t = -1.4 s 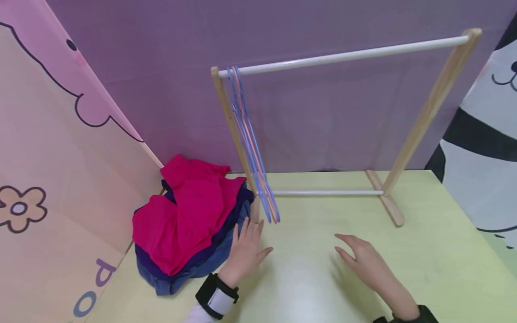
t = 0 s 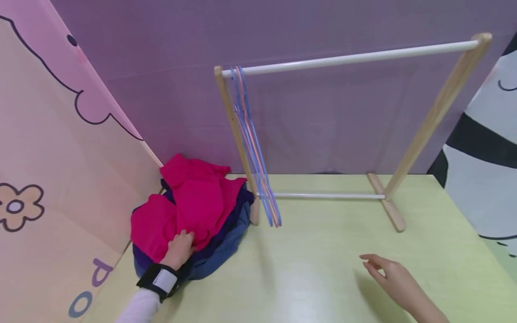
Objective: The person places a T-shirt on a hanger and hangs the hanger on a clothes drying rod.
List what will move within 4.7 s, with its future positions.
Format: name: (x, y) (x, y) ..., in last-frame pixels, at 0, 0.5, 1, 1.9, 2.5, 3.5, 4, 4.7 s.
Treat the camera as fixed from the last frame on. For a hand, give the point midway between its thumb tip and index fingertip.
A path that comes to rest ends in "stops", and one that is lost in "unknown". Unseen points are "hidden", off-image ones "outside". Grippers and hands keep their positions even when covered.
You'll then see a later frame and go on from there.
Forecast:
magenta T-shirt: (191, 208) (193, 206) (198, 184) (246, 222) (231, 218) (239, 228) (247, 235) (257, 231)
left hand: (195, 245) (191, 235) (187, 186) (246, 198) (276, 224) (291, 255) (282, 278) (253, 255)
right hand: (362, 260) (366, 262) (370, 261) (360, 256) (313, 254) (296, 242) (305, 238) (330, 231)

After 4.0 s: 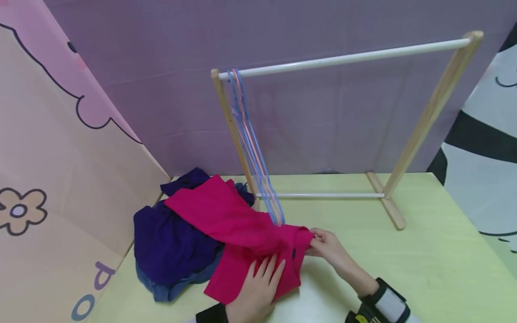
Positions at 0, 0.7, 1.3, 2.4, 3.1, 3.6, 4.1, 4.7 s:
magenta T-shirt: (246, 235) (256, 231) (294, 230) (311, 243) (304, 252) (303, 255) (298, 261) (296, 264)
left hand: (282, 277) (253, 256) (254, 224) (281, 239) (270, 236) (275, 239) (275, 244) (275, 248)
right hand: (304, 237) (330, 230) (372, 198) (371, 207) (359, 219) (346, 218) (298, 183) (261, 168)

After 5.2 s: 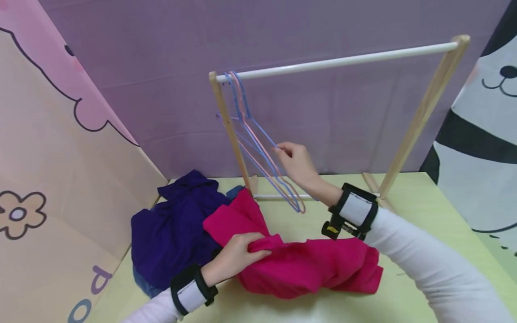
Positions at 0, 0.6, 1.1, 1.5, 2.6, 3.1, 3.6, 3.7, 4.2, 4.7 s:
magenta T-shirt: hidden (295, 264) (295, 260) (293, 259) (293, 262) (292, 268) (293, 270) (293, 269) (290, 272) (285, 274)
blue wire hanger: hidden (275, 121) (315, 131) (343, 165) (369, 204) (360, 209) (327, 222) (325, 225) (295, 239) (278, 240)

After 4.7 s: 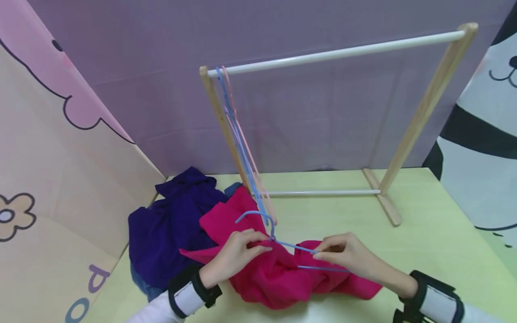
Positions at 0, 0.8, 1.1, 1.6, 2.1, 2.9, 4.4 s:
blue wire hanger: (275, 240) (272, 242) (269, 243) (267, 241) (254, 231) (244, 230) (273, 240)
left hand: (272, 246) (266, 247) (264, 246) (263, 244) (252, 236) (240, 234) (269, 243)
right hand: (317, 257) (318, 262) (321, 255) (302, 265) (332, 267) (361, 262) (335, 258)

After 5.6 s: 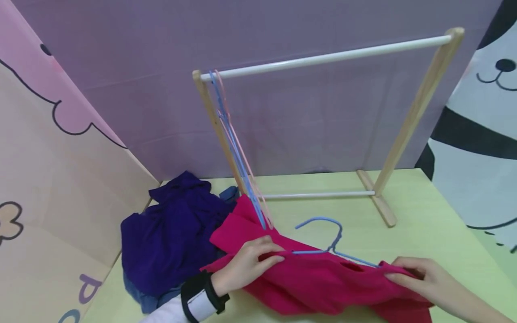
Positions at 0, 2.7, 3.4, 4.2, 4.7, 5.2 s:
magenta T-shirt: (315, 279) hidden (384, 169) (380, 165) stops
blue wire hanger: (331, 251) hidden (391, 101) stops
left hand: (286, 257) (259, 248) (255, 248) (214, 221) (189, 226) (183, 245)

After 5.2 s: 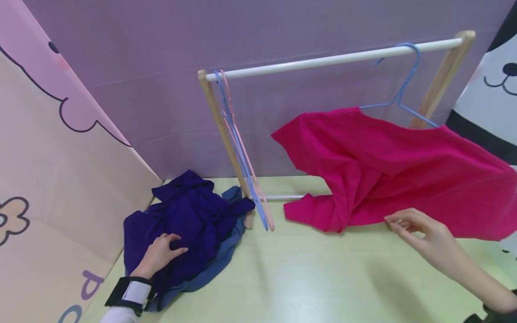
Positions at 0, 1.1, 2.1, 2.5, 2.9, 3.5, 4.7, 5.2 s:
dark purple T-shirt: (183, 224) (184, 221) (197, 216) (217, 210) (229, 218) (259, 235) (257, 242) (246, 235)
left hand: (184, 244) (184, 243) (198, 185) (208, 172) (227, 160) (270, 204) (256, 234) (266, 287)
right hand: (389, 224) (391, 232) (392, 233) (393, 232) (392, 231) (376, 234) (315, 246) (305, 247)

